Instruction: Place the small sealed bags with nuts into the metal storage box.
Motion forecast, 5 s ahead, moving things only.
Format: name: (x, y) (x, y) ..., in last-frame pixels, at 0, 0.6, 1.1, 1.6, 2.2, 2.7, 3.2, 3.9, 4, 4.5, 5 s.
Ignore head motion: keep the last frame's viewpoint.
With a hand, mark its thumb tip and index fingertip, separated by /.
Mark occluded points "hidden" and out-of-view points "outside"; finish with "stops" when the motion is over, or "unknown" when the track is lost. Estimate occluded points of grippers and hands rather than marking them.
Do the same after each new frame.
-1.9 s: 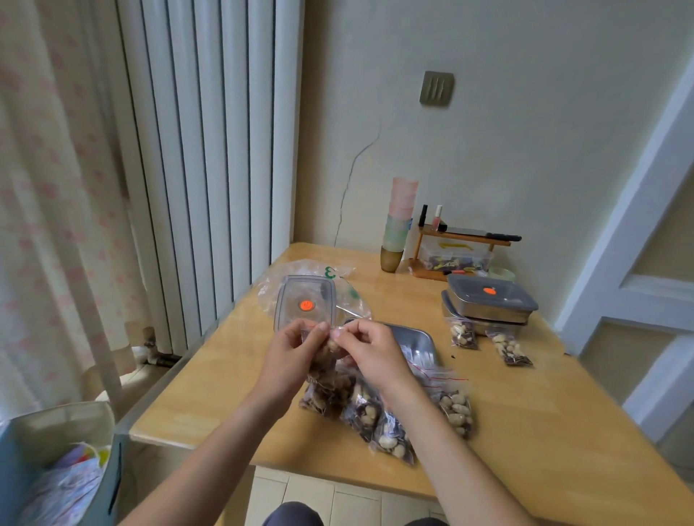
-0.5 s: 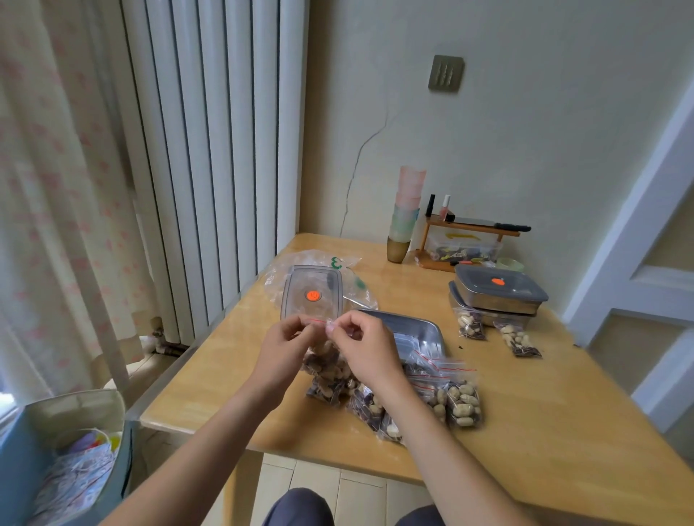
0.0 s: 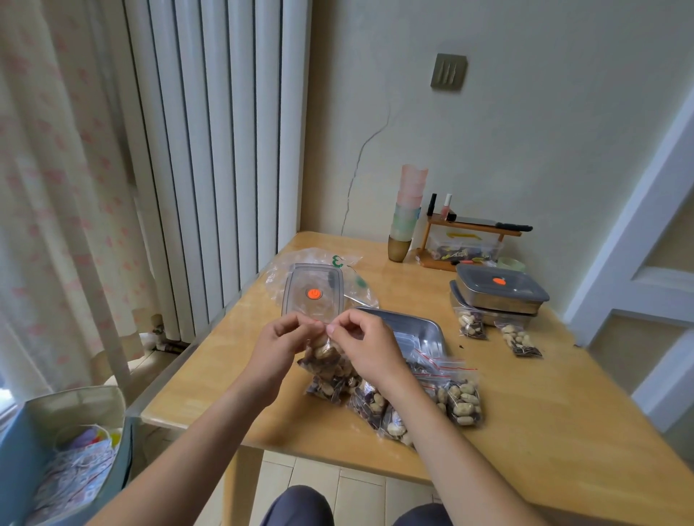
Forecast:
left hand: (321, 327)/(317, 339) (318, 319)/(320, 336) (317, 321)/(321, 337) (321, 328)/(326, 337) (309, 317)/(310, 328) (325, 327)/(325, 330) (322, 325)/(323, 325) (324, 326)/(316, 324) (325, 328)/(317, 326) (321, 323)/(326, 333) (314, 328)/(319, 334)

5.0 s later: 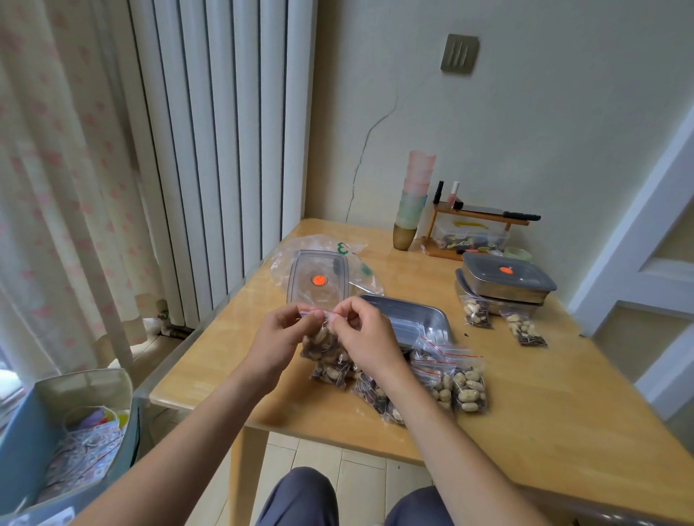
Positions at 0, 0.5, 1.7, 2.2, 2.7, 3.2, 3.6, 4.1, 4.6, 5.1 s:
small zip bag of nuts: (320, 338) (315, 334) (334, 328) hidden hidden hidden hidden hidden hidden hidden
small zip bag of nuts: (524, 329) (524, 329) (493, 297) (391, 291) (399, 303) (397, 309) (395, 310) (394, 311) (392, 314) (382, 316)
left hand: (321, 313)/(325, 319) (307, 307)/(314, 318) (329, 311)/(320, 307) (366, 278)/(370, 281) (382, 281)/(384, 281) (383, 286)/(382, 296) (375, 283)/(378, 297) (374, 283)/(376, 294) stops
right hand: (328, 315)/(334, 323) (333, 316)/(332, 319) (472, 306)/(501, 299) (358, 315)/(370, 288) (397, 289)/(396, 294) (393, 289)/(387, 292) (391, 287)/(383, 298) (392, 286)/(386, 296) (389, 288)/(386, 303) (377, 293)/(374, 298)

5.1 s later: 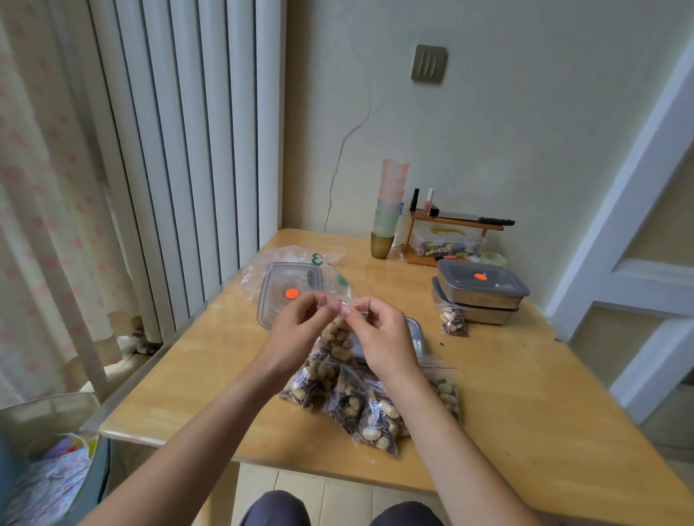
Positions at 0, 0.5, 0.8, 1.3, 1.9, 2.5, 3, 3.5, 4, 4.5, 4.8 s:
small zip bag of nuts: (337, 336) (327, 339) (326, 342) (329, 344) (333, 344) (340, 336) (289, 342) (260, 359) (261, 349) stops
small zip bag of nuts: (453, 320) (453, 320) (453, 320) (453, 320) (453, 320) (453, 320) (451, 315) (436, 303) (351, 322) (357, 310) (366, 301)
left hand: (339, 303)/(340, 311) (330, 314)/(332, 314) (331, 311)/(334, 321) (338, 313)/(340, 318) (342, 316)/(343, 322) (350, 308)/(347, 313) (289, 304)/(278, 325) (280, 326)/(280, 328) (341, 305)/(341, 314) (355, 283)/(359, 292) (366, 280)/(370, 282)
right hand: (344, 308)/(341, 312) (343, 318)/(338, 318) (339, 318)/(339, 322) (344, 317)/(342, 319) (348, 318)/(349, 320) (358, 314)/(360, 316) (434, 313)/(460, 321) (416, 314)/(425, 302) (326, 332)/(343, 310) (367, 289)/(362, 299) (373, 282)/(367, 285)

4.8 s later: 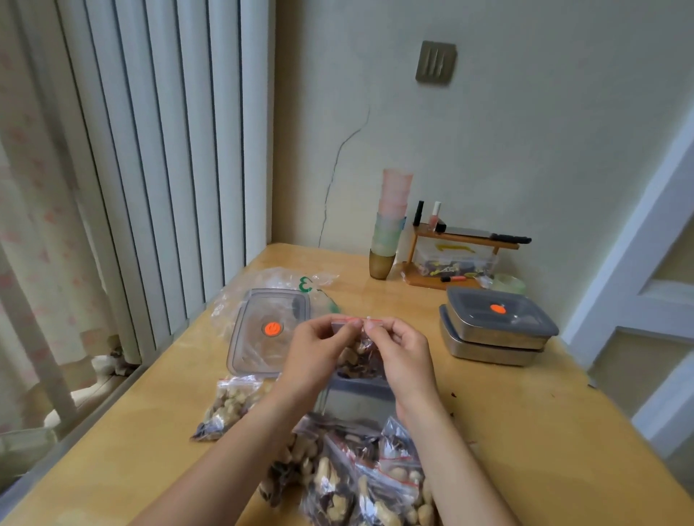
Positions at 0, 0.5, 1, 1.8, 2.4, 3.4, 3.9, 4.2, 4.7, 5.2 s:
small zip bag of nuts: (359, 352) (360, 354) (357, 354) (356, 357) (364, 349) (352, 350) (355, 357) (351, 351) (352, 355) (351, 375)
left hand: (359, 322)/(365, 325) (359, 323)/(363, 327) (357, 326)/(361, 326) (359, 327)/(360, 332) (354, 323)/(355, 331) (346, 317)/(350, 330) (355, 329)/(355, 336) (347, 324)/(349, 332) (357, 332)/(358, 335) (358, 353)/(352, 353)
right hand: (368, 324)/(362, 327) (372, 325)/(366, 331) (369, 327)/(367, 334) (369, 332)/(369, 339) (380, 325)/(380, 336) (362, 331)/(361, 335) (362, 334)/(361, 339) (368, 330)/(369, 335) (367, 335)/(363, 337) (371, 356)/(367, 357)

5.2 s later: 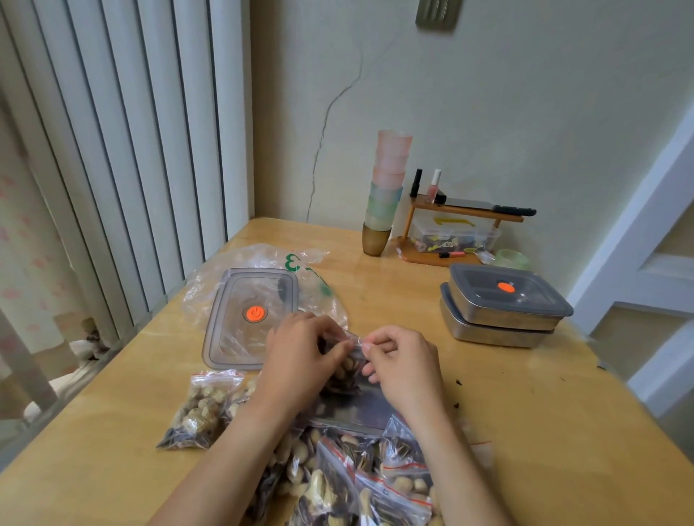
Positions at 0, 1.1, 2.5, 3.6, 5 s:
small zip bag of nuts: (346, 367) (347, 402) hidden (328, 385) (328, 385)
small zip bag of nuts: (399, 442) (409, 450) (357, 393) (366, 380) (366, 380)
small zip bag of nuts: hidden (476, 505) hidden (485, 508) (445, 467)
left hand: (354, 340)/(347, 340) (365, 358)/(363, 351) (305, 367)/(339, 345) (494, 455)/(468, 432) (422, 420)/(416, 424)
right hand: (368, 343)/(364, 345) (395, 412)/(406, 426) (370, 359)/(376, 357) (481, 438)/(502, 454) (453, 418)/(460, 412)

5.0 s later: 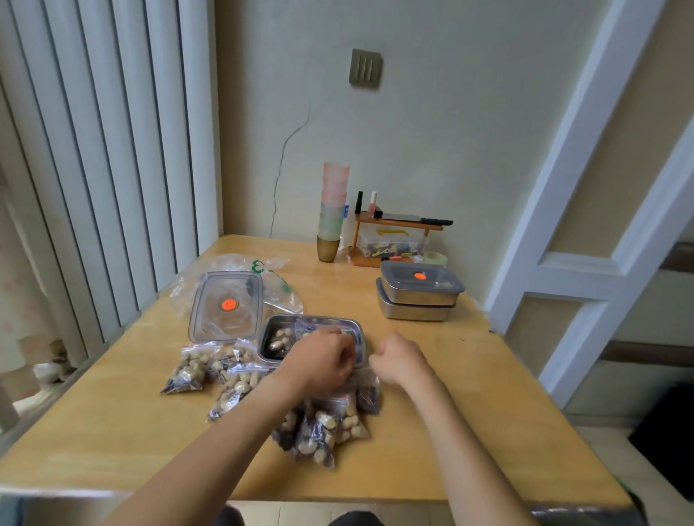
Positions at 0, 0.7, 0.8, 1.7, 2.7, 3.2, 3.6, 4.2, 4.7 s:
small zip bag of nuts: (368, 392) (322, 340) (304, 343) (317, 344) hidden hidden hidden hidden hidden
small zip bag of nuts: (349, 420) (349, 420) (349, 420) (349, 420) (332, 334) hidden hidden hidden hidden
small zip bag of nuts: (319, 436) (319, 436) (319, 436) (319, 436) (321, 437) (307, 365) (311, 341) (329, 349) (329, 349)
left hand: (349, 358)/(346, 362) (309, 324)/(298, 338) (292, 329)/(280, 335) (304, 331)/(303, 334) (332, 414)/(321, 401) (300, 326)/(295, 337) (296, 300)/(285, 315) (328, 348)/(321, 344) (326, 344)/(324, 334)
right hand: (374, 360)/(380, 357) (317, 320)/(324, 312) (302, 328)/(306, 321) (321, 339)/(319, 347) (352, 317)/(349, 325) (320, 337)/(314, 330) (334, 310)/(319, 306) (342, 326)/(359, 323) (355, 336)/(353, 325)

